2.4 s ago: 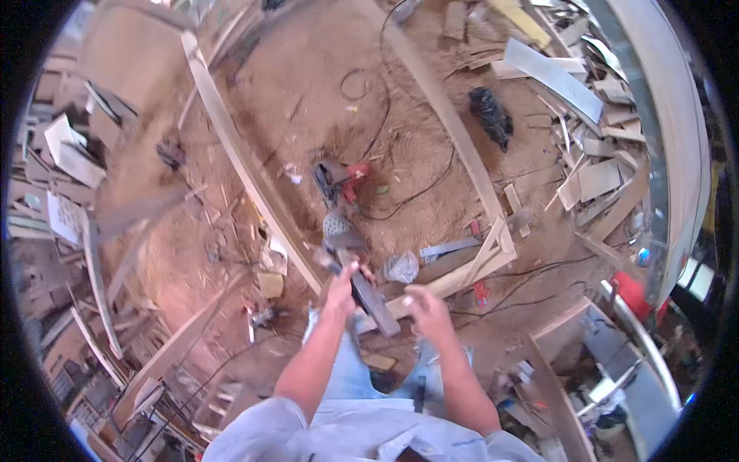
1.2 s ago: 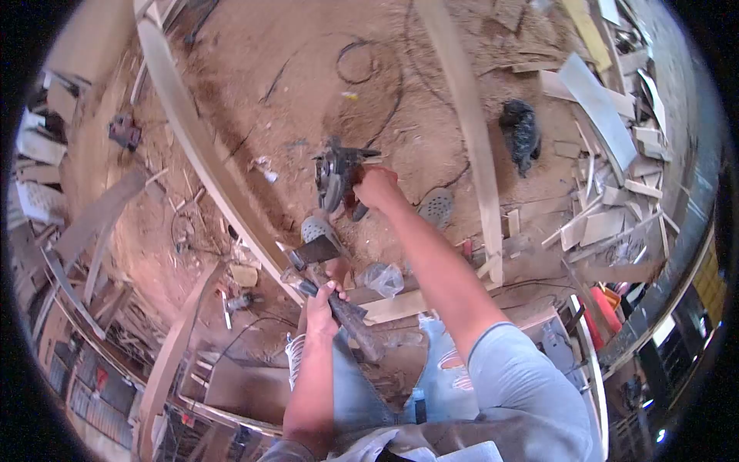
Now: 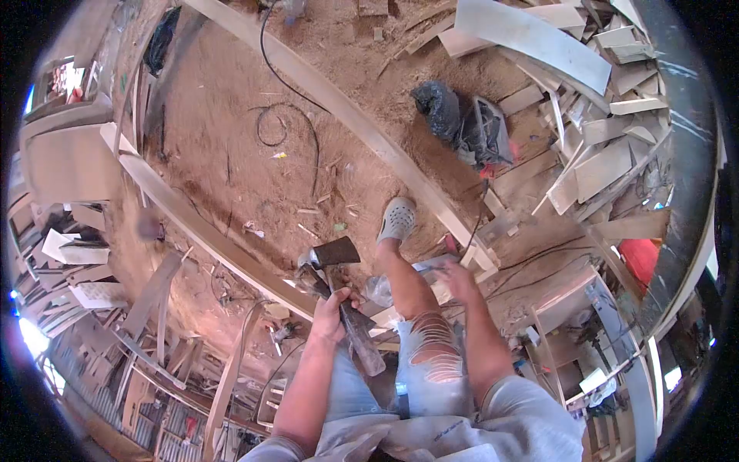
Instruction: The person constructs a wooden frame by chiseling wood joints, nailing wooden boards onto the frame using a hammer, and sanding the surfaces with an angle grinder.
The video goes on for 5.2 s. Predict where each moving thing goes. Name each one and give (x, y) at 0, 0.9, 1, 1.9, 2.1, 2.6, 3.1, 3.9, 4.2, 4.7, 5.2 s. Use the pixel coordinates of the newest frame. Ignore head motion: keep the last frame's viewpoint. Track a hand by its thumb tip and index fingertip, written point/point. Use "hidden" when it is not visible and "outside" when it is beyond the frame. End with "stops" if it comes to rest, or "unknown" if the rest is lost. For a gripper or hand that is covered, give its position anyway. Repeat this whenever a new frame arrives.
hatchet and chisel bunch: (342, 298) (398, 244) (421, 218) hidden hidden hidden hidden hidden hidden hidden hidden
large wooden frame: (352, 118) (352, 118) (352, 118) (352, 118) (352, 118) (352, 118) (318, 84) (164, 124) (95, 282) (117, 394) (132, 407)
left hand: (346, 290)/(347, 285) (402, 240)/(413, 233) (429, 213)/(444, 234) (176, 39)/(197, 47) (205, 18)/(220, 24) (256, 65)/(265, 69) (298, 96)/(302, 105) (188, 287)/(208, 296) (132, 392)/(162, 397) (138, 423)/(160, 424) (145, 430)/(150, 426)
right hand: (443, 261)/(438, 262) (392, 316)/(412, 278) (408, 301)/(430, 254) unknown

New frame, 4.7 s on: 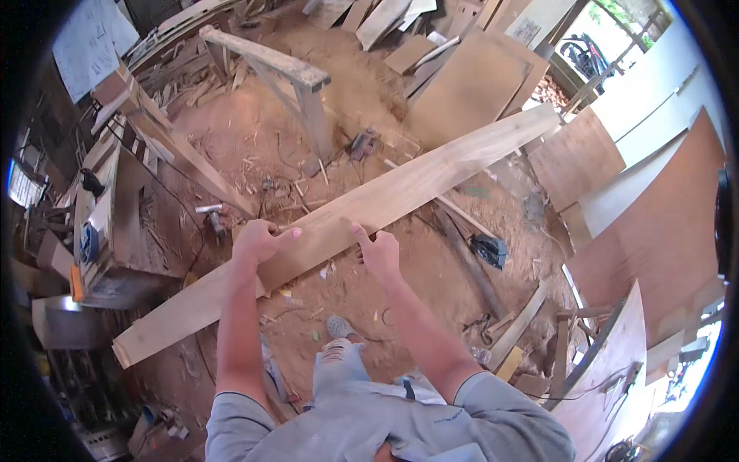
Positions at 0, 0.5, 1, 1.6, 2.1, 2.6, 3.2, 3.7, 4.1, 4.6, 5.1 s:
large wooden frame: (335, 225) (309, 194) (299, 179) (337, 199) (340, 203) (362, 166) (377, 148) (358, 173) (380, 224) (446, 334) (451, 351)
left hand: (297, 236)/(272, 241) (259, 181)/(252, 176) (250, 176)/(229, 156) (256, 184)/(241, 168) (257, 181)/(250, 183) (308, 208)/(292, 167) (341, 221)/(328, 176) (351, 228)/(334, 182) (386, 270)/(368, 239) (434, 367)/(418, 352) (433, 378)/(427, 368)
right hand: (354, 226)/(365, 248) (326, 171)/(340, 188) (304, 144)/(321, 154) (334, 123)/(340, 116) (343, 127)/(350, 121) (359, 162)/(361, 144) (530, 436)/(532, 437) (524, 447)/(532, 451) (466, 298)/(454, 295) (459, 337)/(444, 339) (449, 363)/(439, 364)

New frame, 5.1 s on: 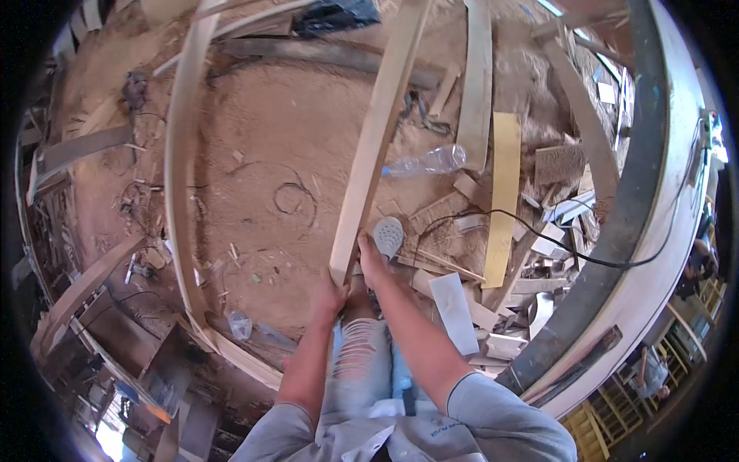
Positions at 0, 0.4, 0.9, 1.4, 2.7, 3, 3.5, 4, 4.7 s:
large wooden frame: (353, 214) (375, 192) (357, 178) (367, 78) stops
claw hammer: hidden (229, 69) (229, 69) (229, 69) (229, 69) (226, 73) (304, 27) (396, 41) (423, 32)
left hand: (348, 284)/(329, 272) (364, 246)/(348, 238) (348, 239)/(331, 230) (293, 292)/(282, 288) (193, 71)/(196, 75) (205, 35)/(206, 35) outside (350, 22)/(346, 11) (347, 23)/(347, 11)
right hand: (361, 238)/(361, 237) (390, 244)/(390, 238) (375, 229)/(376, 224) (371, 236)/(374, 234) (229, 67)/(230, 64) (231, 68)/(235, 67) (310, 28)/(319, 25) (378, 49)/(390, 59) (381, 33)/(397, 39)

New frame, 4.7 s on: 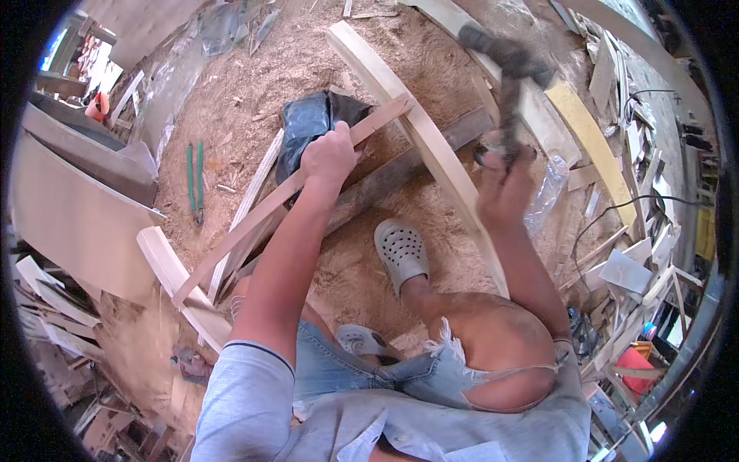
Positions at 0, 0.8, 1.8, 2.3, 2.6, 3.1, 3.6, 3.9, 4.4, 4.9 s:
claw hammer: (509, 98) (559, 76) (456, 117) (429, 132) (630, 98) (603, 79) (454, 117) (429, 123) (432, 132) (465, 117)
right hand: (477, 152)/(490, 137) (497, 142)/(508, 126) (459, 166)/(473, 156) (453, 166)/(466, 160) (551, 136)/(524, 130) (508, 139)/(505, 130) (455, 163)/(467, 165) (450, 163)/(465, 165) (447, 171)/(456, 165) (461, 151)/(482, 147)

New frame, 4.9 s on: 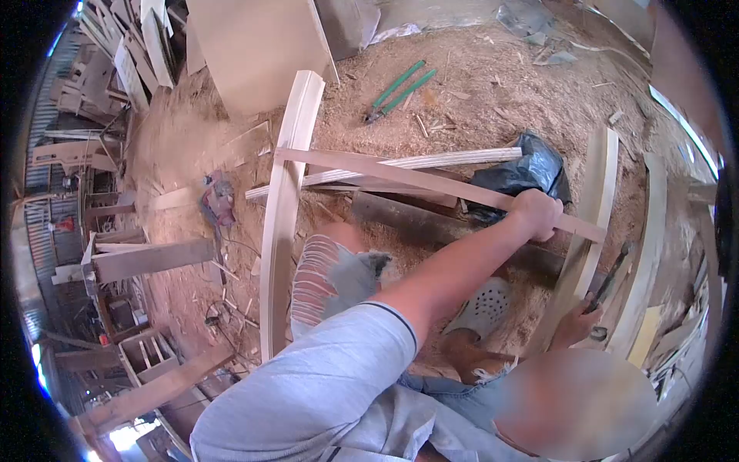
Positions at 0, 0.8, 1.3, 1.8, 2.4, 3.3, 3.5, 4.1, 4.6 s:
large wooden frame: (572, 289) (572, 289) (572, 289) (572, 289) (572, 289) (572, 289) (572, 289) (484, 419) outside
left hand: (549, 234)/(546, 213) (560, 247)/(563, 209) (250, 385)/(243, 375) outside outside outside outside (468, 446)/(458, 438) outside

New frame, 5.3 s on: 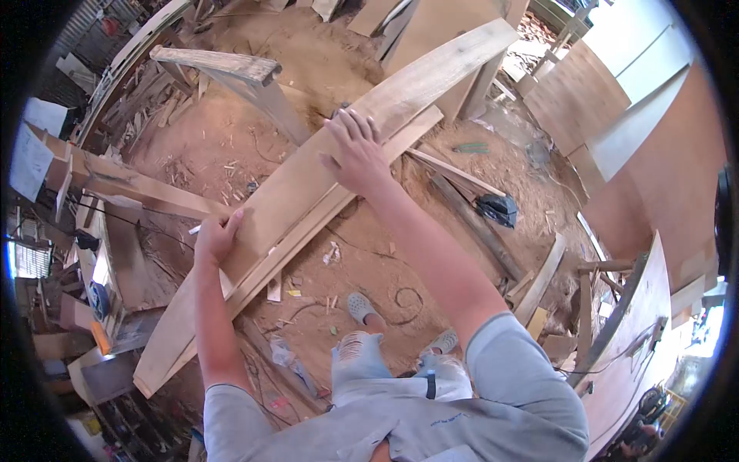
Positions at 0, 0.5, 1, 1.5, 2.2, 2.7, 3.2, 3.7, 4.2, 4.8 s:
large wooden frame: (303, 187) (284, 165) (283, 161) (232, 221) (232, 277) (221, 290) (203, 311) (224, 364) (290, 426) (348, 443)
left hand: (242, 214)/(231, 232) (234, 178)/(219, 183) (273, 161)/(233, 150) (204, 243)/(175, 244) (162, 330)/(171, 318) (168, 365)/(154, 327) (156, 393)/(138, 355) (194, 459)/(168, 430) outside outside
right hand: (325, 156)/(335, 124) (281, 119)/(300, 97) (280, 126)/(287, 92) (279, 136)/(280, 109) (273, 184)/(278, 171) (279, 186)/(297, 180) (259, 199)/(279, 178) (321, 264)/(354, 227) (413, 388)/(433, 352) (433, 411)/(451, 383)

